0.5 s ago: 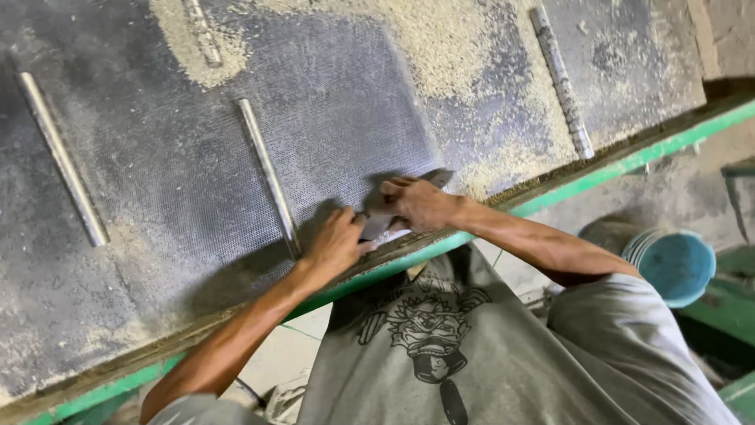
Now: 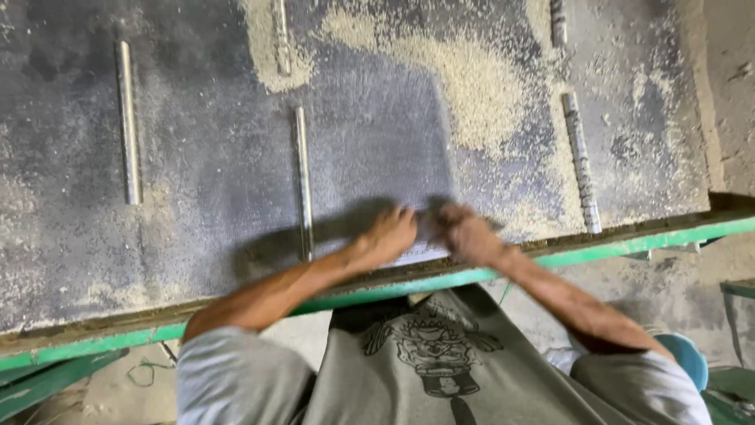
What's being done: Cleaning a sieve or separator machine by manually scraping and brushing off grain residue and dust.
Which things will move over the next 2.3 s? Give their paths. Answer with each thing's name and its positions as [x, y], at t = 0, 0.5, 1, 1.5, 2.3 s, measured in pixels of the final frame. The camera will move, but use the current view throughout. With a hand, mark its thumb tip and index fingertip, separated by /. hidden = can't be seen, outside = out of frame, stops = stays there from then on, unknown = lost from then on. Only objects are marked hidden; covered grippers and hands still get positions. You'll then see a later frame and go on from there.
dark flat scraper blade: [444, 226] [405, 101] [404, 65] [400, 68] [403, 74]
left hand: [398, 238]/[400, 226] [350, 110]/[361, 87] [354, 64]/[361, 45] [361, 65]/[364, 51] [357, 82]/[366, 53]
right hand: [450, 241]/[440, 236] [375, 119]/[373, 85] [379, 68]/[380, 54] [372, 70]/[375, 50] [487, 174]/[473, 172]

